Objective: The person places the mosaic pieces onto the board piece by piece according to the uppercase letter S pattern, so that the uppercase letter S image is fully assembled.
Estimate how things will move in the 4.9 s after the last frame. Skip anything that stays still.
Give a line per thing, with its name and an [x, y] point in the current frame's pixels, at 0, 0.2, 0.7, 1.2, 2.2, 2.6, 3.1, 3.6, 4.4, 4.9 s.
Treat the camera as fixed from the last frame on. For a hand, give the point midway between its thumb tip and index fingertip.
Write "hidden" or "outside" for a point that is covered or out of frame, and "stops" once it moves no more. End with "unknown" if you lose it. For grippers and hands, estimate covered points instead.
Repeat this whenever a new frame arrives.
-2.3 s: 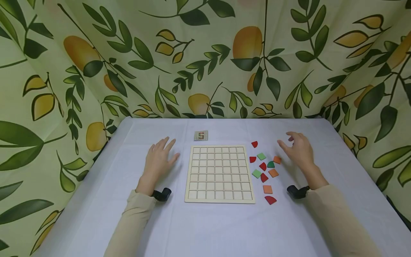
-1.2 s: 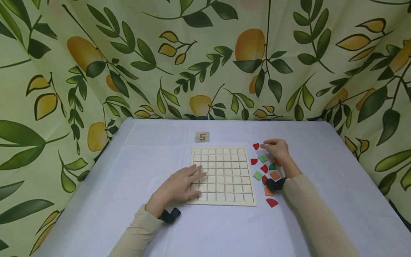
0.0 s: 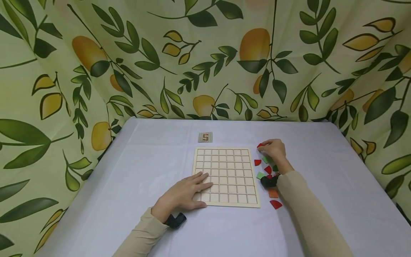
red quarter-circle tile: [259, 146] [258, 146] [253, 149] [246, 155] [237, 158] stops
right hand: [264, 148] [262, 148] [256, 151] [248, 156] [239, 159] [239, 160] [239, 160] [246, 158] [257, 157] [266, 157]

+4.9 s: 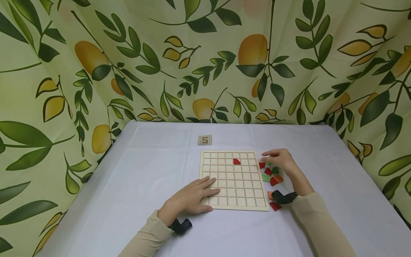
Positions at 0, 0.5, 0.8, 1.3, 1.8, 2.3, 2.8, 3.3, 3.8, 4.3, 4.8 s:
orange square tile: [281, 166] [281, 166] [281, 166] [282, 166] [281, 166] [281, 165] [281, 165] [277, 162] [273, 161] [266, 160] [258, 159]
right hand: [265, 159] [278, 163] [283, 165] [288, 166] [289, 168] [289, 168] [288, 166] [284, 164] [280, 163] [272, 161] [264, 161]

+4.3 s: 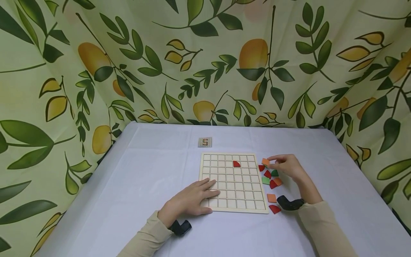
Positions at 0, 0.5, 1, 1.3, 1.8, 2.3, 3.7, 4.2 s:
orange square tile: [266, 162] [258, 161] [250, 161] [245, 160] [241, 160] [237, 161] [230, 163] [229, 164]
right hand: [272, 164] [264, 163] [255, 162] [251, 162] [246, 161] [242, 162] [233, 165] [233, 166]

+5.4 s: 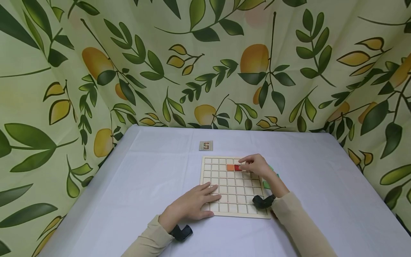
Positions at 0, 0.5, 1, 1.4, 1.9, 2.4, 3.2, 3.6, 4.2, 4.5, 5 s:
red quarter-circle tile: [274, 189] [274, 189] [274, 189] [274, 189] [274, 189] [274, 189] [274, 189] [274, 188] [273, 188] [271, 186] [265, 184]
right hand: [242, 166] [251, 167] [258, 169] [264, 173] [270, 183] [274, 189] [278, 191] [278, 190] [278, 190] [275, 189] [269, 185]

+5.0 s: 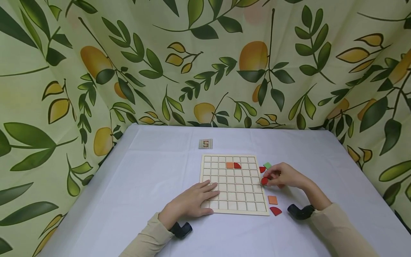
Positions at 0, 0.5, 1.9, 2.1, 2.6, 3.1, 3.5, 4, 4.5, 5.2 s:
red quarter-circle tile: [265, 181] [257, 177] [235, 167] [232, 166] [228, 164] [224, 164] stops
right hand: [268, 183] [261, 179] [239, 169] [236, 168] [232, 166] [228, 165] stops

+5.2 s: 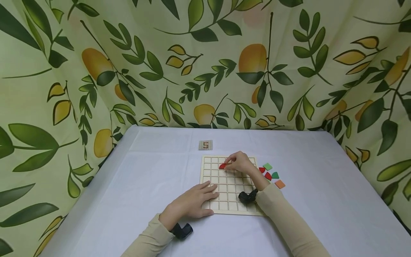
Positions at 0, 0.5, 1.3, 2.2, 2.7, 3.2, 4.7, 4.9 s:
right hand: [226, 168] [228, 171] [238, 176] [252, 171] [259, 167] [268, 164] [272, 167] [272, 167]

